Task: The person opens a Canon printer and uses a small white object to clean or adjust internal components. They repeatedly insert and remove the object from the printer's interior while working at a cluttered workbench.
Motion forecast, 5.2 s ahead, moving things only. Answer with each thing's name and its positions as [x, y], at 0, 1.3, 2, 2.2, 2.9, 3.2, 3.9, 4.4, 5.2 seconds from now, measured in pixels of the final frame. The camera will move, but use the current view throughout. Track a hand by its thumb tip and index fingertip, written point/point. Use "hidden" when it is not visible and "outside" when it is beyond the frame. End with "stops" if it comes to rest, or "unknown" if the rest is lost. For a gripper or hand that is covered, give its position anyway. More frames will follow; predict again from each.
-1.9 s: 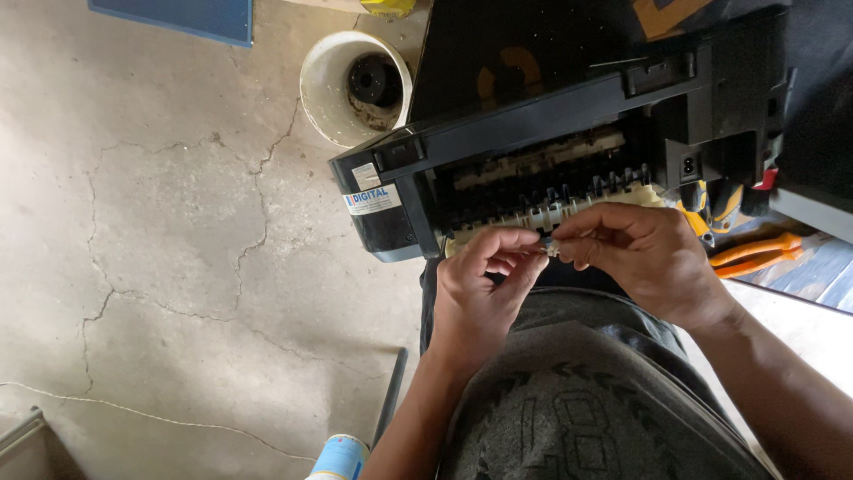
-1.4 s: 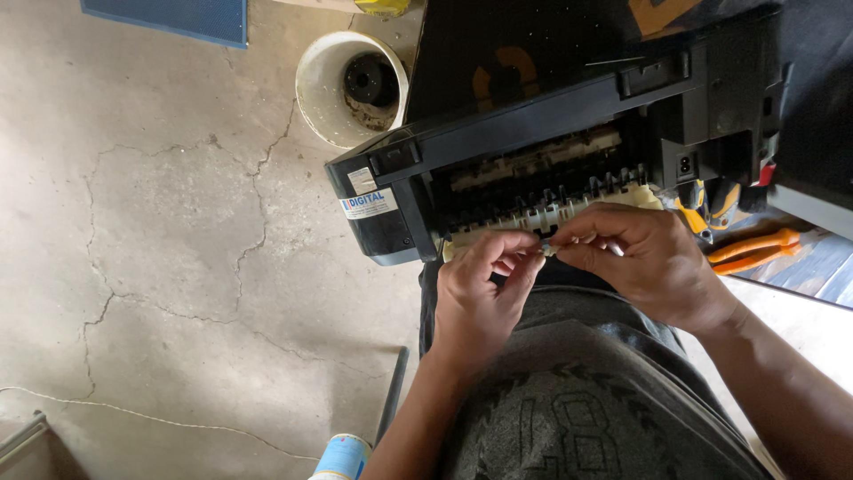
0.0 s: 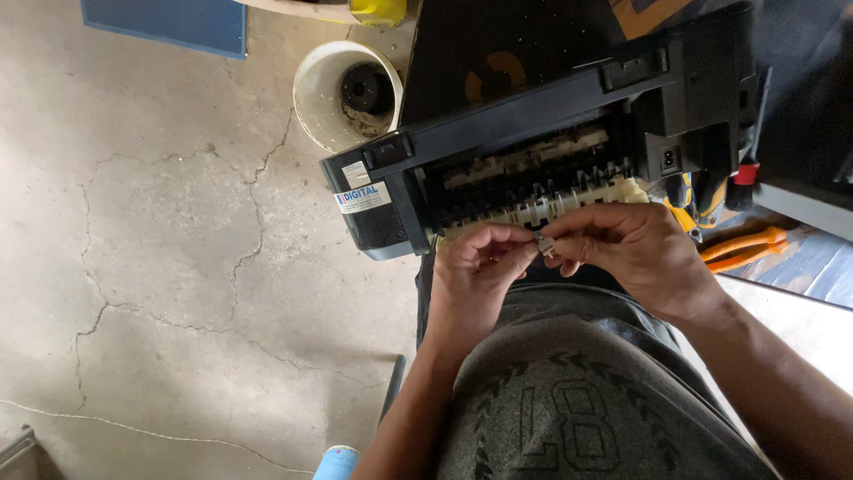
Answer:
small white plastic part: [545, 245] [540, 236] [546, 235] [544, 234] [551, 233] [551, 230] [554, 228] stops
left hand: [532, 247]/[532, 241] [525, 233]/[526, 228] [544, 246]/[537, 231] [543, 244]/[536, 231] [546, 241]/[545, 234] [545, 237]/[546, 232] [550, 234]/[540, 229] stops
right hand: [565, 247]/[551, 234] [561, 239]/[556, 229] [562, 239]/[557, 230] [559, 239]/[553, 227] [561, 242]/[556, 229] [561, 239]/[557, 222] [564, 234]/[563, 215] stops

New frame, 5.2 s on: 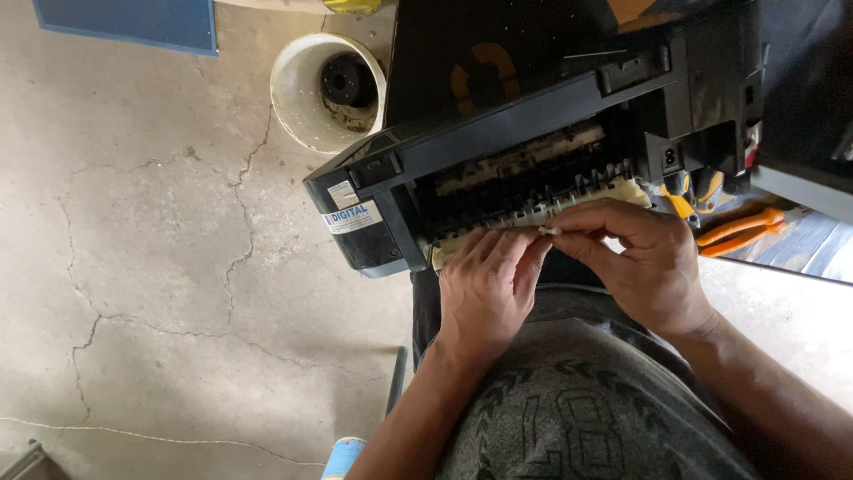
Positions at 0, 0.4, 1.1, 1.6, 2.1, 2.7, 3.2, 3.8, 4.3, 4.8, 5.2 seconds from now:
small white plastic part: [550, 231] [552, 233] [555, 234] [556, 235] [562, 224] [548, 252] [552, 250] [568, 253] [556, 258] [552, 258] [552, 242]
left hand: [545, 242]/[536, 233] [547, 244]/[541, 240] [548, 249]/[541, 244] [547, 249]/[543, 244] [540, 250]/[529, 230] [544, 261]/[539, 247] [547, 258]/[534, 249] [549, 268]/[542, 256] [545, 269]/[534, 262] [551, 269]/[541, 255] [549, 250]/[541, 240]
right hand: [562, 239]/[557, 220] [568, 241]/[563, 226] [566, 246]/[562, 229] [567, 247]/[564, 229] [571, 236]/[571, 223] [551, 261]/[555, 242] [557, 257]/[559, 242] [559, 269]/[552, 250] [574, 273]/[557, 258] [565, 267]/[559, 253] [563, 249]/[564, 246]

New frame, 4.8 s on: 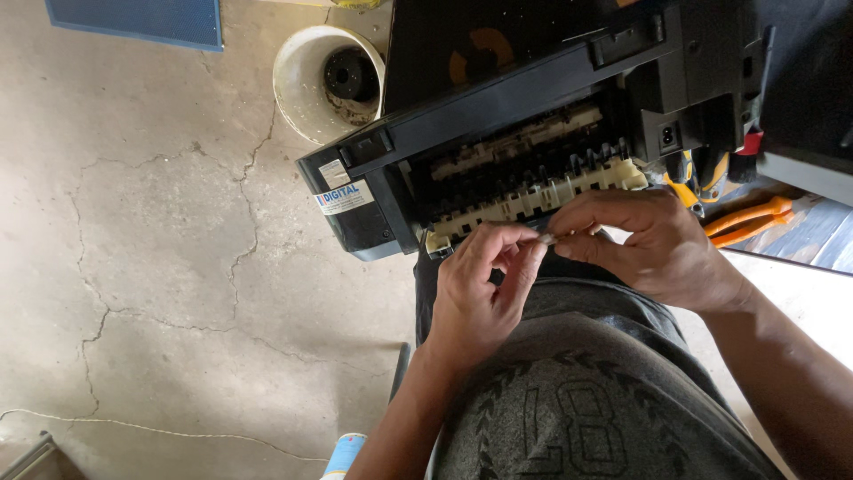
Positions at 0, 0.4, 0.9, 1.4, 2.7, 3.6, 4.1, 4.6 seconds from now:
small white plastic part: [548, 239] [548, 222] hidden hidden [522, 138] hidden hidden hidden
left hand: [546, 248]/[536, 234] [545, 230]/[537, 221] [558, 219]/[546, 216] [545, 238]/[533, 236] [524, 135]/[518, 129] [512, 127]/[512, 145] [520, 135]/[513, 146] [513, 134]/[508, 139]
right hand: [562, 248]/[555, 234] [560, 229]/[560, 226] [560, 213]/[566, 207] [547, 241]/[555, 233] [584, 245]/[596, 232] [599, 262]/[604, 248] [583, 237]/[591, 221] [584, 236]/[588, 224]

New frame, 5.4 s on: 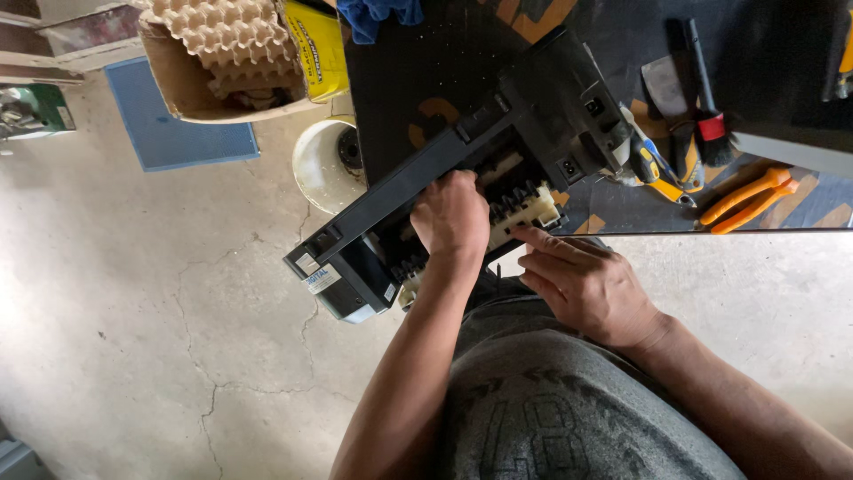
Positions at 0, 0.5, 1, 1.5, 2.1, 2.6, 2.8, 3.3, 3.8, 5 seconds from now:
left hand: [463, 191]/[466, 176] [468, 191]/[469, 189] [467, 193]/[469, 192] [462, 188]/[466, 194] [463, 194]/[467, 196] [463, 188]/[462, 195] [460, 185]/[460, 193] [467, 192]/[466, 199] [464, 191]/[463, 199] [460, 186]/[464, 191]
right hand: [527, 280]/[527, 263] [523, 283]/[523, 266] [521, 264]/[522, 253] [523, 223]/[525, 210] [532, 165]/[537, 106] unknown

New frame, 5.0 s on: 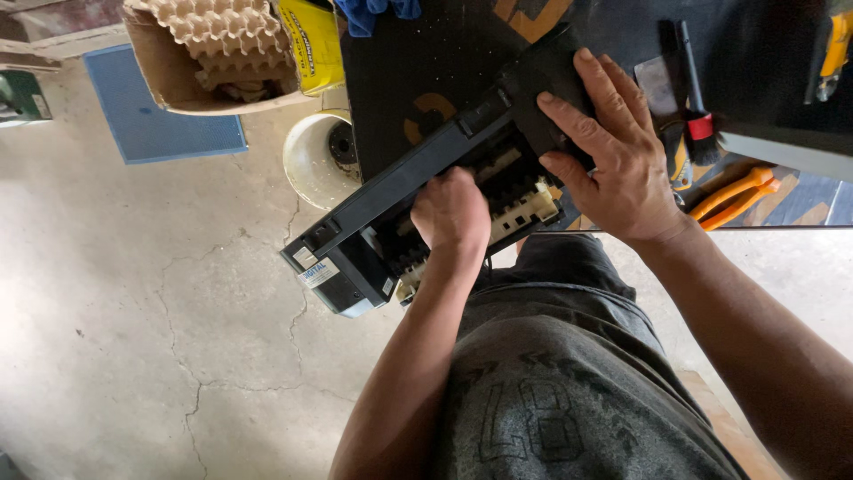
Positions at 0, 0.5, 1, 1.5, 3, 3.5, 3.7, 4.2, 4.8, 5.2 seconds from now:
left hand: [461, 183]/[464, 188] [467, 189]/[464, 193] [476, 198]/[467, 189] [470, 201]/[483, 179] [463, 213]/[466, 214] [465, 202]/[473, 200] [464, 207]/[471, 207] [473, 197]/[476, 198] [471, 191]/[482, 190] [466, 192]/[465, 186]
right hand: [536, 159]/[545, 100] [538, 160]/[547, 104] [546, 212]/[512, 198] [497, 215]/[509, 204] [491, 222]/[512, 196] [493, 226]/[505, 198] [497, 216]/[514, 194] [487, 211]/[507, 198] [490, 213]/[497, 191] [506, 189]/[502, 187]

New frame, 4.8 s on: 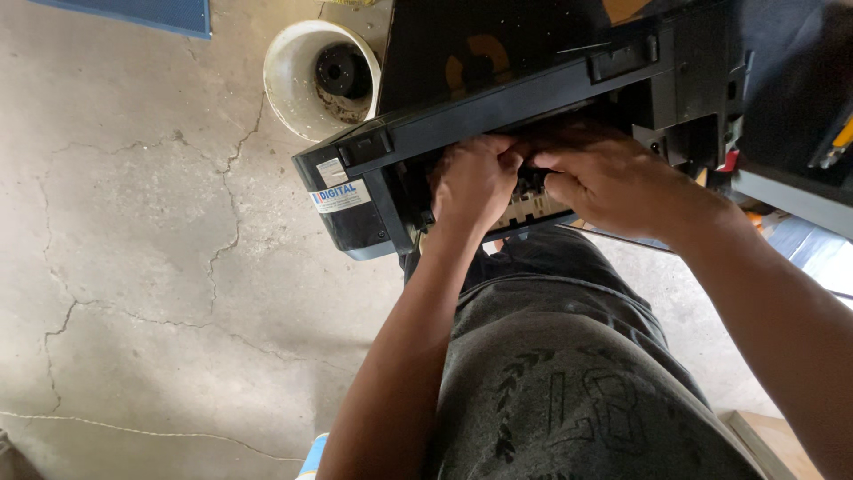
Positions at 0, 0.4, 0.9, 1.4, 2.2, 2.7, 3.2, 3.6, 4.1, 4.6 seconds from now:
small white plastic part: hidden hidden [531, 187] [582, 194] [592, 231] [499, 307] [484, 353] [622, 253] [590, 113] [580, 122]
left hand: [512, 154]/[517, 158] [511, 153]/[505, 148] [515, 176]/[519, 207] [528, 214]/[536, 210] [564, 292]/[562, 248] [469, 364]/[468, 332] [450, 380]/[459, 362] [584, 278]/[591, 266] [570, 144]/[575, 133] [574, 143]/[562, 141]
right hand: [547, 179]/[544, 161] [568, 159]/[553, 158] [547, 216]/[568, 188] [610, 195]/[591, 189] [621, 224]/[610, 222] [541, 293]/[533, 296] [519, 350]/[512, 349] [638, 273]/[622, 259] [600, 118]/[599, 106] [590, 123]/[589, 123]

